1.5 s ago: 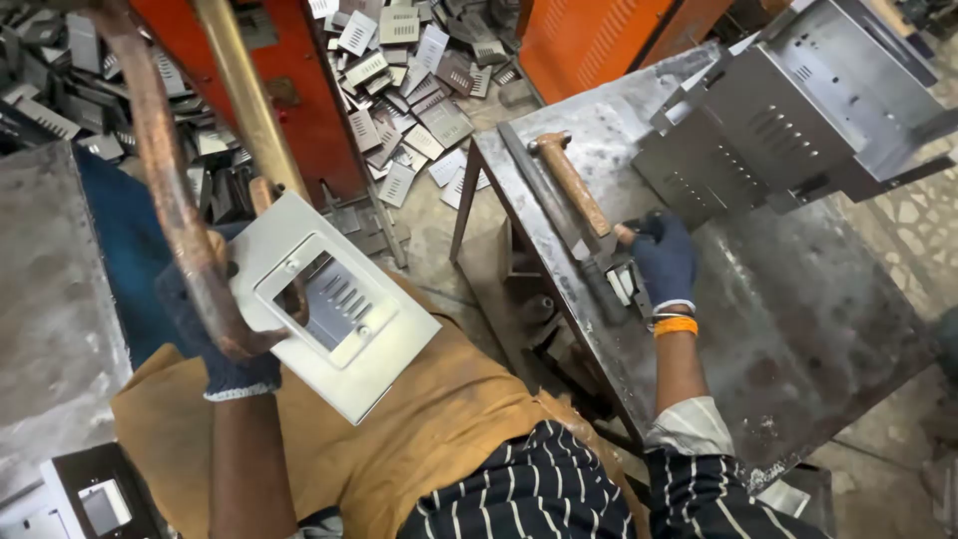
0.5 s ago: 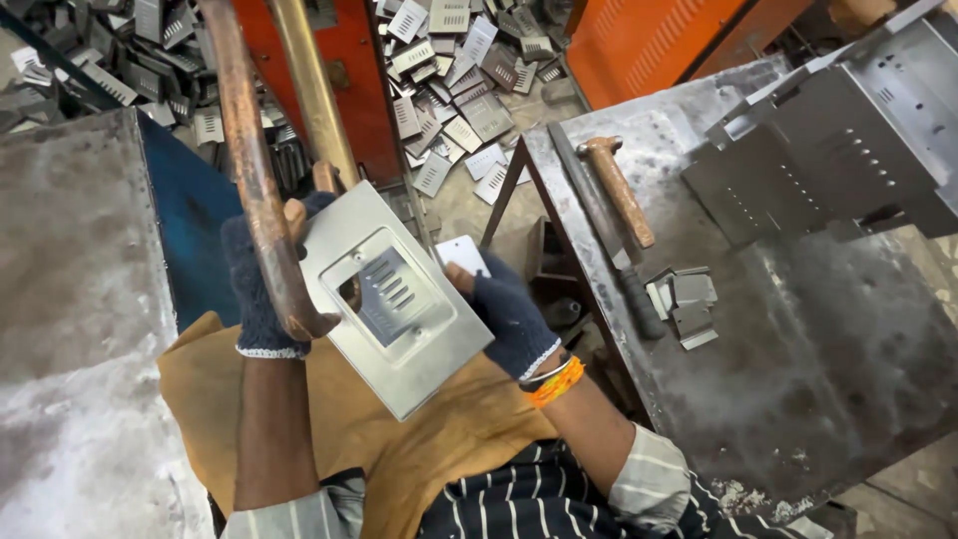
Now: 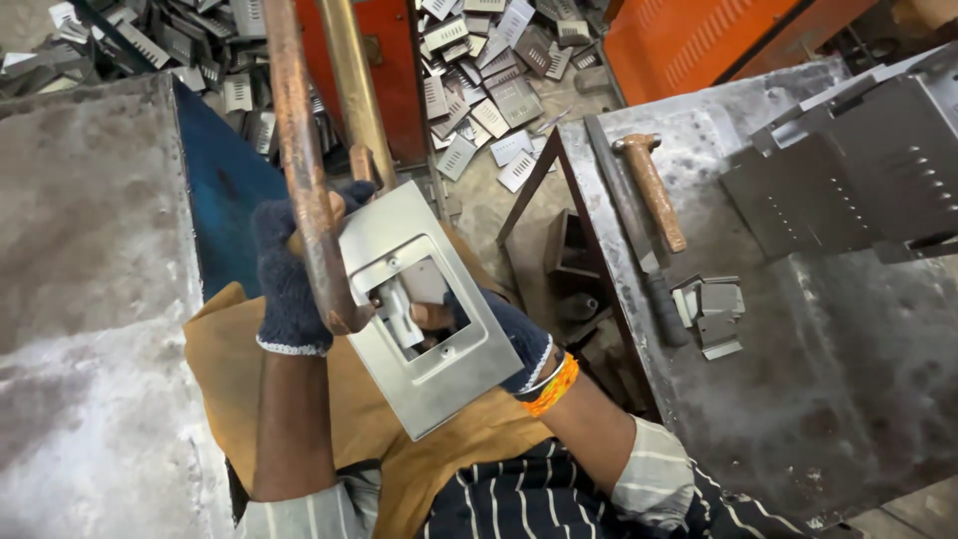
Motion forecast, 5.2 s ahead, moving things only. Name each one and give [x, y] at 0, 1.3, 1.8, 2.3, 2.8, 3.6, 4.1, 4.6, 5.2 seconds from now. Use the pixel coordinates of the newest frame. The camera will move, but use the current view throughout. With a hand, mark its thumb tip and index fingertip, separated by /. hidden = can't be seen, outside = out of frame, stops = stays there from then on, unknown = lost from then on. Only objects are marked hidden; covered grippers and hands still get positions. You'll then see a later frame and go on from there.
folded sheet-metal housing with window: [424, 307] [426, 298] [428, 297] [430, 296] [439, 299] [354, 241] [359, 243] [358, 240] [389, 269]
small bent metal bracket: [412, 296] [403, 291] [403, 293] [404, 293] [413, 295] hidden hidden [343, 250] [409, 276]
left hand: [279, 206]/[334, 212] [295, 210]/[326, 234] [336, 227]/[336, 231] [343, 234]/[327, 228] [353, 241]/[333, 233] [397, 311]/[358, 256] [371, 324]/[367, 275] [351, 307]/[240, 232] [244, 349]/[274, 267]
right hand: [414, 312]/[399, 298] [395, 312]/[377, 299] [396, 316]/[375, 288] [401, 314]/[380, 295] [413, 316]/[395, 289] [421, 227]/[402, 223] [422, 236]/[408, 224] [431, 232]/[415, 223] [465, 246]/[447, 227]

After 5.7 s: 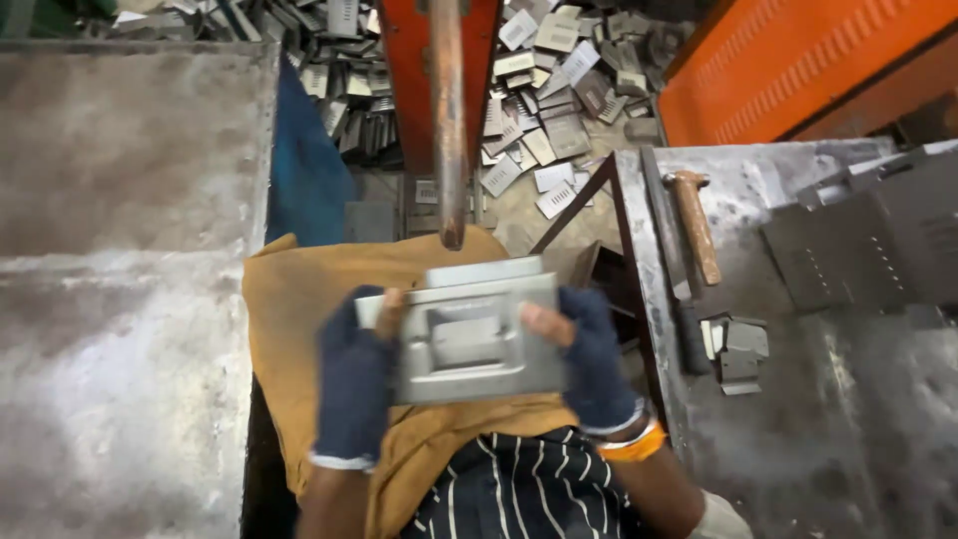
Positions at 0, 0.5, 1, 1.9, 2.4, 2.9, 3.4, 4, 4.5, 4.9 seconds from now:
folded sheet-metal housing with window: [464, 335] [121, 306] hidden hidden hidden hidden hidden hidden hidden hidden
small bent metal bracket: [465, 341] [176, 290] hidden hidden hidden hidden hidden hidden hidden hidden
folded sheet-metal housing with window: [931, 200] [931, 200] [931, 200] outside outside [685, 248] [535, 306] [481, 225] [482, 238] [451, 237]
small bent metal bracket: hidden hidden hidden hidden hidden hidden [738, 327] [738, 327] [731, 311] [728, 304]
left hand: [383, 293]/[401, 309] [156, 339]/[140, 345] [413, 319]/[409, 314] [711, 338]/[701, 338] [729, 316]/[724, 310] [678, 315]/[643, 321] [404, 286]/[436, 312] [373, 174]/[404, 192] [470, 188]/[476, 193] [436, 202]/[440, 200]
right hand: [534, 312]/[513, 300] [440, 330]/[441, 291] [648, 261]/[661, 244] outside outside [732, 268]/[707, 269] [556, 259]/[550, 244] [527, 229]/[517, 214] [721, 286]/[720, 285] [728, 304]/[758, 295]

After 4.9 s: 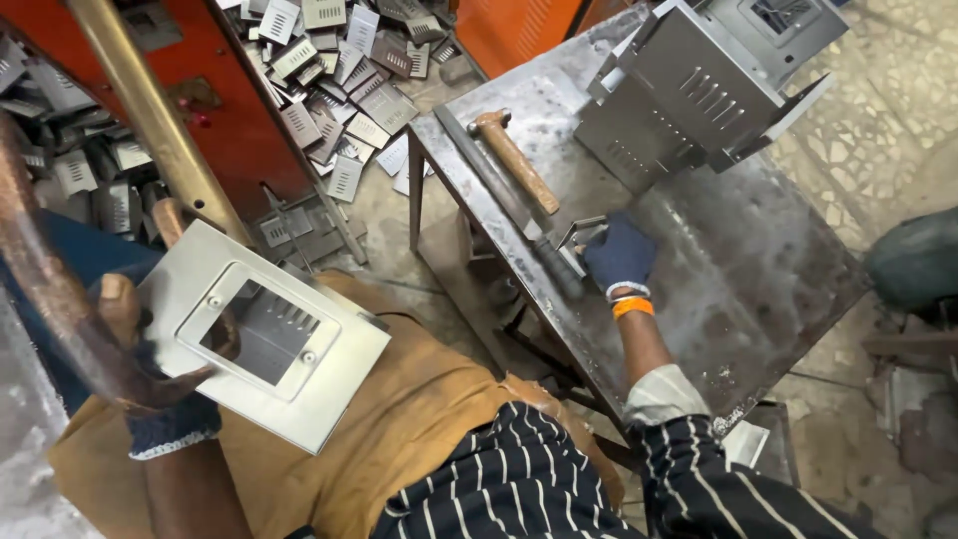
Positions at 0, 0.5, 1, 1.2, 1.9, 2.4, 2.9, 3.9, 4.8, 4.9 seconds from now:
folded sheet-metal housing with window: [262, 332] [267, 343] [290, 333] [285, 350] [284, 383] [282, 375] [280, 384] [280, 377] [169, 353] [123, 367]
small bent metal bracket: [584, 240] [586, 224] [488, 227] [394, 261] [240, 392] [239, 385] [241, 391] [241, 385] [184, 359] hidden
left hand: [238, 290]/[250, 279] [219, 285]/[227, 270] [218, 352]/[178, 300] [191, 339]/[170, 310] [163, 321]/[164, 312] [149, 321]/[165, 307] [137, 322]/[171, 344] [177, 321]/[172, 309] [183, 458]/[45, 391] [209, 441]/[115, 385]
right hand: [583, 241]/[604, 220] [600, 217]/[609, 218] [501, 236]/[485, 238] [414, 258]/[402, 269] [260, 401]/[243, 385] [253, 403]/[240, 389] [253, 405]/[239, 390] [259, 398]/[238, 377] [243, 313]/[242, 303] [226, 313]/[226, 306]

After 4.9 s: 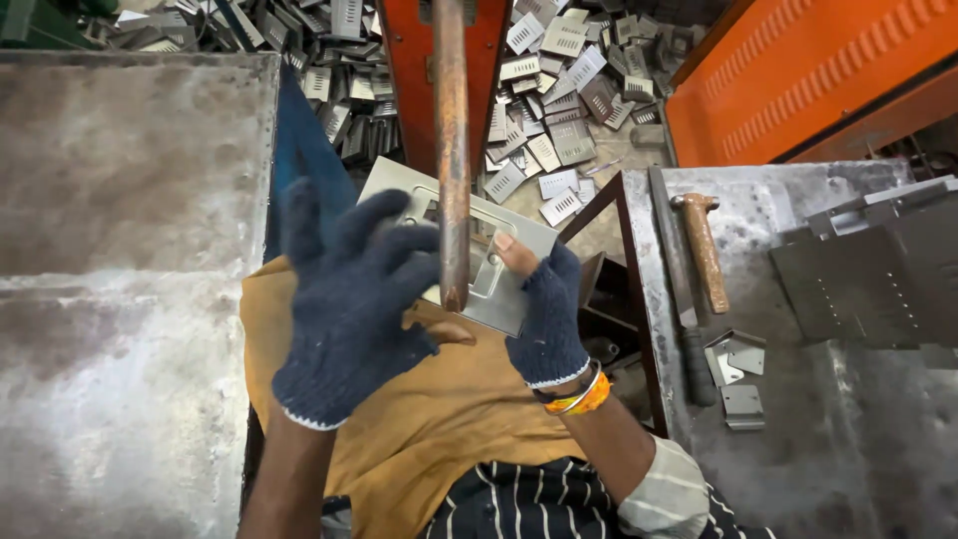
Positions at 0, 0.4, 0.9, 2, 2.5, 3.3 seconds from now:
folded sheet-metal housing with window: [454, 244] [450, 245] [448, 238] [525, 311] [326, 362] [179, 363]
small bent metal bracket: hidden hidden hidden [525, 315] [318, 378] hidden
left hand: [467, 331]/[448, 254] [450, 326]/[464, 270] [474, 317]/[468, 261] [349, 315]/[385, 273] [236, 356]/[238, 373] [334, 331]/[330, 326]
right hand: [511, 242]/[500, 236] [504, 237]/[488, 229] [509, 230]/[489, 218] [588, 293]/[563, 279] [421, 389]/[432, 344] [524, 353]/[533, 336]

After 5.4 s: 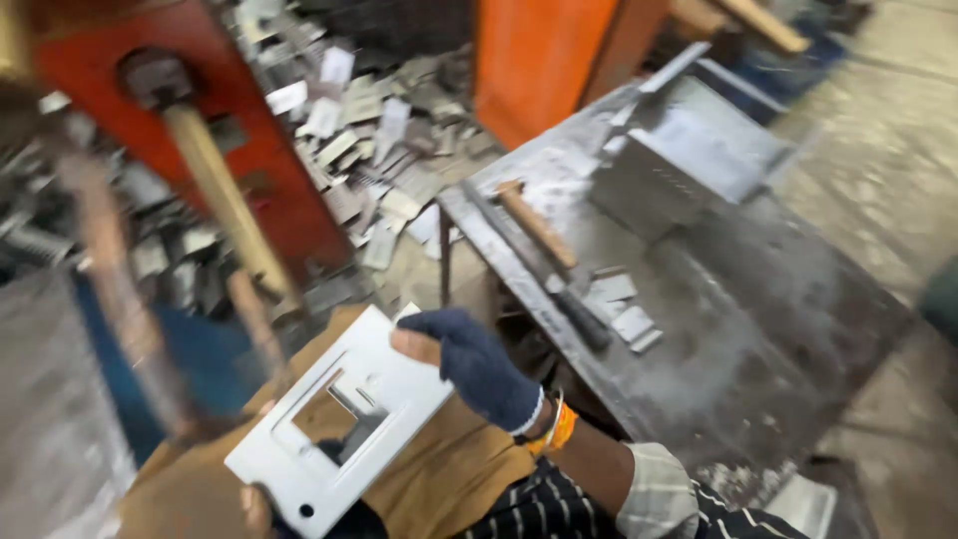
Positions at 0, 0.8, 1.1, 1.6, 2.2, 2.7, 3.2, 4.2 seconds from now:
folded sheet-metal housing with window: [341, 419] [271, 374] [249, 375] [255, 361] [244, 404] [264, 427] [286, 412] [277, 410]
small bent metal bracket: [611, 286] [611, 286] [611, 286] [605, 270] [451, 285] [312, 409] [300, 409] [297, 405]
left hand: outside/[296, 488] [210, 378]/[225, 382] [339, 310]/[348, 319] [350, 288]/[360, 302] [151, 377]/[175, 393] [208, 368]/[229, 368] [227, 363]/[241, 366] [236, 365]/[230, 361]
right hand: [404, 343]/[398, 347] [393, 348]/[384, 352] [463, 324]/[469, 317] [598, 283]/[628, 274] [470, 302]/[466, 291] [317, 408]/[304, 405] [301, 432]/[294, 428] [298, 431]/[281, 408]

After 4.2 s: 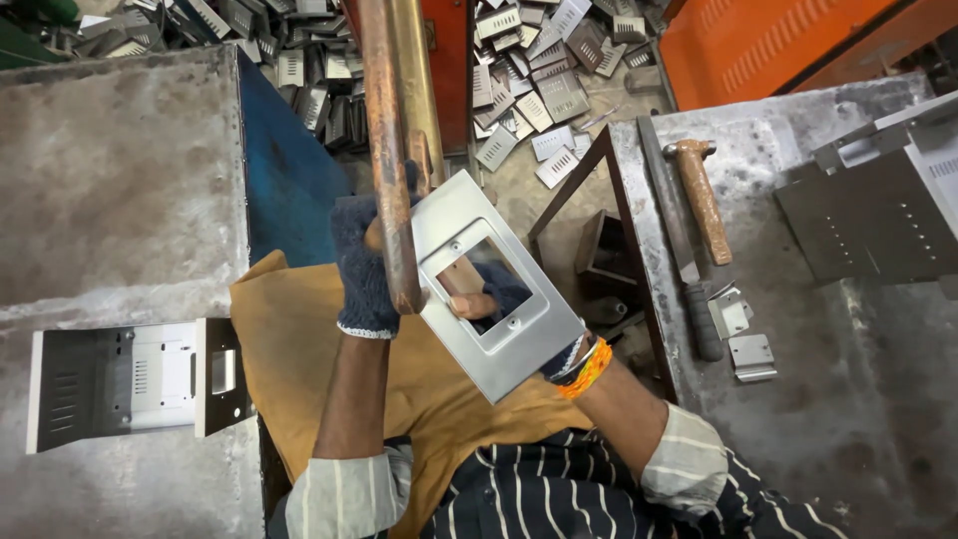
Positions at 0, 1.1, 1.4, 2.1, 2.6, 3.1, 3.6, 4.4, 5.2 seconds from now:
folded sheet-metal housing with window: [482, 284] [426, 224] [407, 225] [426, 221] [429, 241] [481, 257] [285, 352] [151, 387] hidden
small bent metal bracket: [460, 279] [435, 243] [437, 245] [442, 248] [444, 250] [480, 268] [282, 388] [145, 383] hidden
left hand: [408, 213]/[403, 206] [443, 307]/[368, 207] [421, 311]/[430, 257] [438, 285]/[389, 203] [438, 309]/[319, 199] [289, 288]/[321, 223] [199, 376]/[211, 384] [388, 320]/[381, 311] [687, 311]/[674, 307]
right hand: [456, 304]/[436, 273] [486, 212]/[469, 206] [471, 205]/[450, 207] [484, 198]/[468, 189] [490, 215]/[474, 204] [542, 221]/[509, 209] [401, 401]/[418, 333] [503, 307]/[511, 302] [887, 80]/[911, 76]

